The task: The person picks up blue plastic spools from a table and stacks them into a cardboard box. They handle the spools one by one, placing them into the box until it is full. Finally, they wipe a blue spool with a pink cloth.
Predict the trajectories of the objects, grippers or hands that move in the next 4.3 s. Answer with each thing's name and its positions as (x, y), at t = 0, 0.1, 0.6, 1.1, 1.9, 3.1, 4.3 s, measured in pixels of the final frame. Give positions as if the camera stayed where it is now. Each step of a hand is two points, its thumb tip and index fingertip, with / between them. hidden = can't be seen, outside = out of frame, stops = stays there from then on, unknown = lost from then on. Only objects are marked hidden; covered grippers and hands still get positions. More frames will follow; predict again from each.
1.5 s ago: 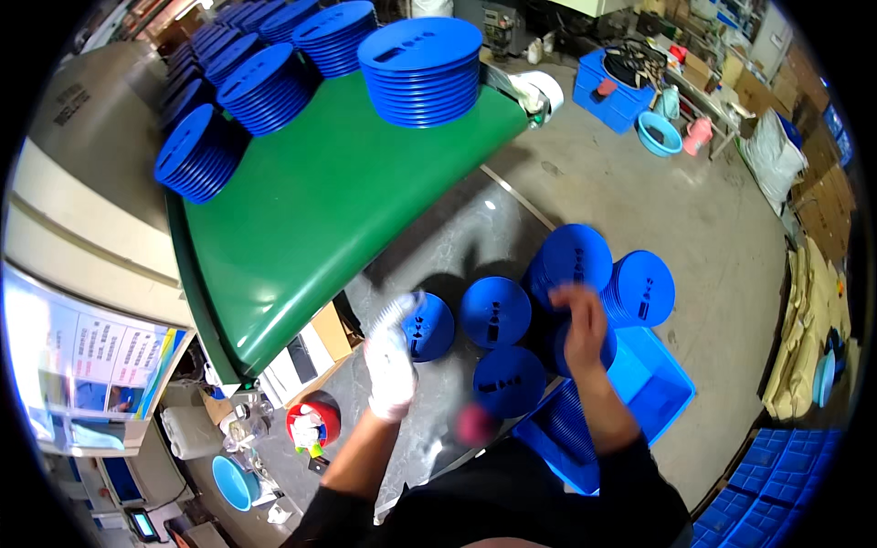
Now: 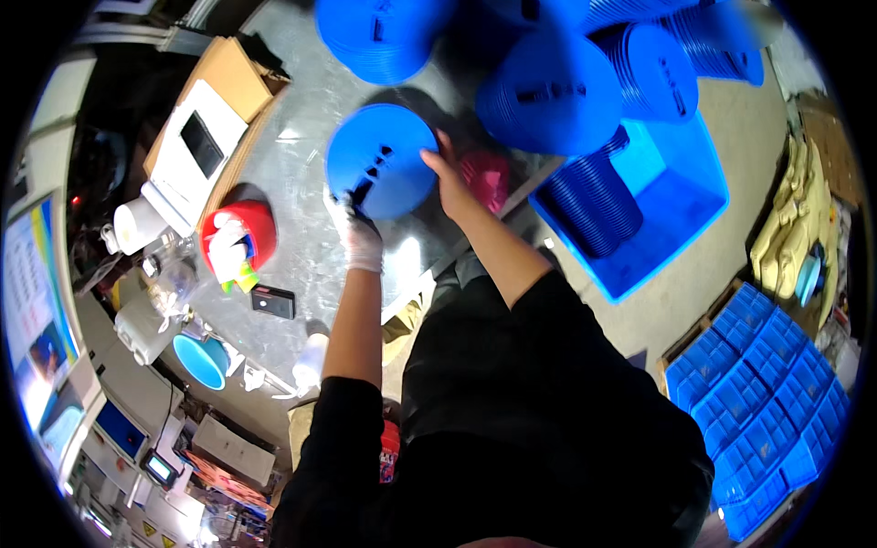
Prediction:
pink cloth wiping pad: (484, 181) (484, 181) (484, 181) (484, 181) (491, 184) (346, 312) (357, 325)
translucent squeeze bottle: (311, 362) (311, 362) (311, 362) (311, 362) (311, 362) (407, 359) (397, 369)
left hand: (342, 191)/(336, 173) (338, 185)/(332, 168) (367, 264)/(347, 263) (387, 260)/(353, 239) (399, 270)/(373, 262) (428, 361)/(384, 350) (421, 366)/(379, 364)
right hand: (426, 152)/(429, 129) (415, 143)/(418, 121) (510, 303)/(515, 290) (484, 293)/(483, 289) (505, 175)/(529, 143) (334, 302)/(321, 305) (345, 319)/(334, 319)

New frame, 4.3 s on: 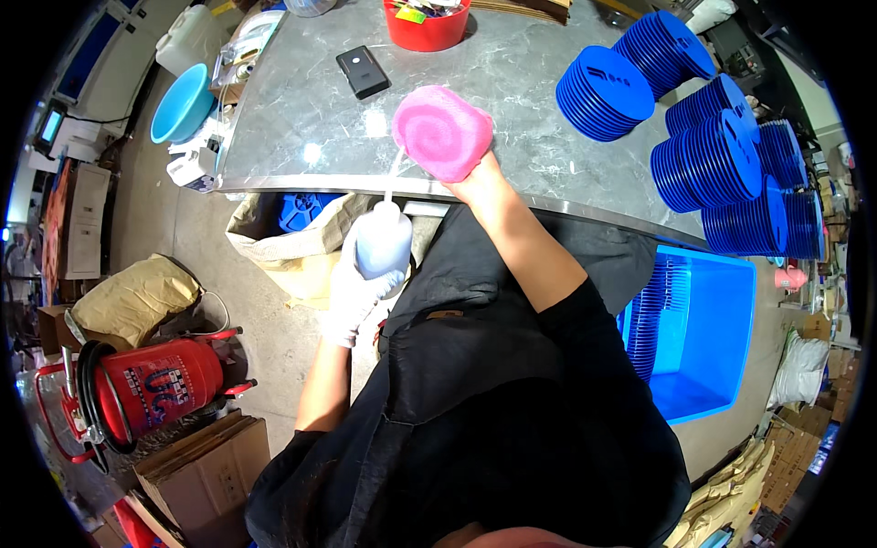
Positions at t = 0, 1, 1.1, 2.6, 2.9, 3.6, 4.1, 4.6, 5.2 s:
stack of blue plastic spools: (604, 93) (604, 93) (604, 93) (581, 84) (577, 86) (541, 161) (448, 275) (481, 269) (479, 269)
pink cloth wiping pad: (443, 133) (451, 140) (449, 140) (583, 252) (583, 264) (602, 279) (521, 276) (547, 256) (545, 244)
translucent squeeze bottle: (382, 242) (400, 253) (408, 256) (298, 129) stops
left hand: (405, 276)/(365, 220) (412, 288)/(380, 224) (415, 288)/(384, 224) (573, 60)/(549, 53) (545, 81)/(547, 85) (525, 152)/(521, 130) (427, 288)/(412, 258) (466, 294)/(413, 233) (445, 305)/(431, 227)
right hand: (455, 106)/(433, 104) (466, 116)/(447, 109) (466, 115)/(446, 108) (614, 245)/(611, 234) (615, 256)/(606, 245) (624, 263)/(618, 258) (554, 267)/(538, 245) (553, 260)/(535, 241) (562, 241)/(534, 218)

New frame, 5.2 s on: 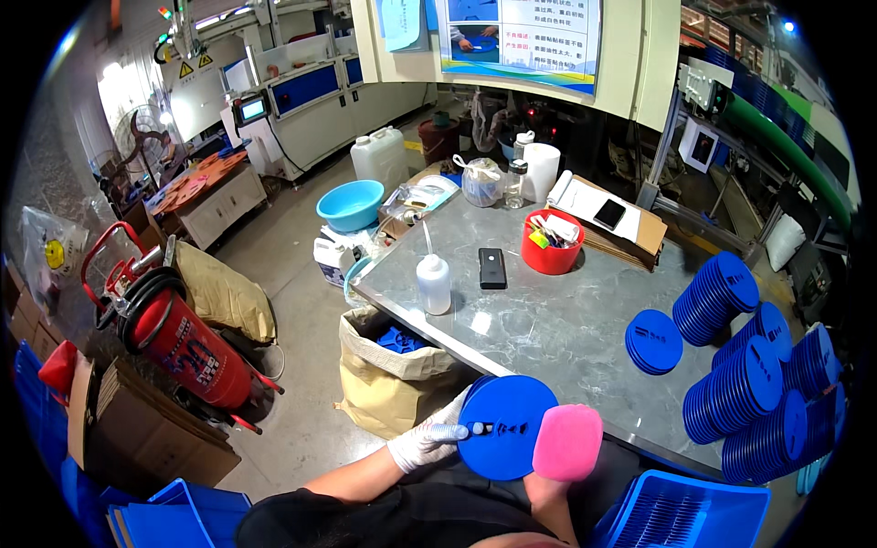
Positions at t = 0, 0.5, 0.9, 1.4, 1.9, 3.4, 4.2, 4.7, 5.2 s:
stack of blue plastic spools: (507, 427) (503, 426) (497, 413) (492, 410) (490, 410) (486, 413) (486, 405) (492, 410) (493, 410)
pink cloth wiping pad: (567, 443) (587, 442) (598, 454) (596, 473) (597, 476) (594, 416) (498, 432) (467, 399) (469, 407)
left hand: (472, 431)/(488, 387) (468, 422)/(462, 381) (459, 412)/(452, 373) (453, 410)/(450, 373) (453, 411)/(451, 374) (449, 417)/(444, 379) (450, 417)/(441, 383) (454, 425)/(448, 388) (457, 428)/(452, 385)
right hand: (578, 436)/(564, 415) (596, 440)/(592, 415) (612, 451)/(606, 428) (608, 461)/(601, 446) (610, 461)/(594, 456) (592, 419)/(606, 397) (494, 436)/(510, 416) (463, 409)/(485, 372) (463, 420)/(483, 379)

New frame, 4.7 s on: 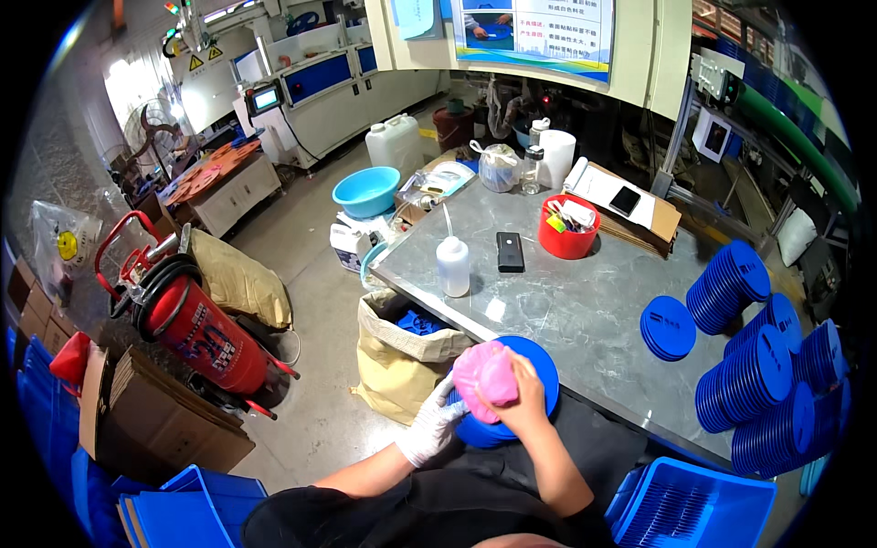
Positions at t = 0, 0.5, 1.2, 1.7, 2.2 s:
pink cloth wiping pad: (485, 379) (488, 388) (570, 376) (554, 358) (560, 396)
right hand: (481, 390)/(503, 352) (481, 401)/(502, 359) (547, 384)/(573, 366) (537, 369)/(561, 353) (552, 398)/(562, 381)

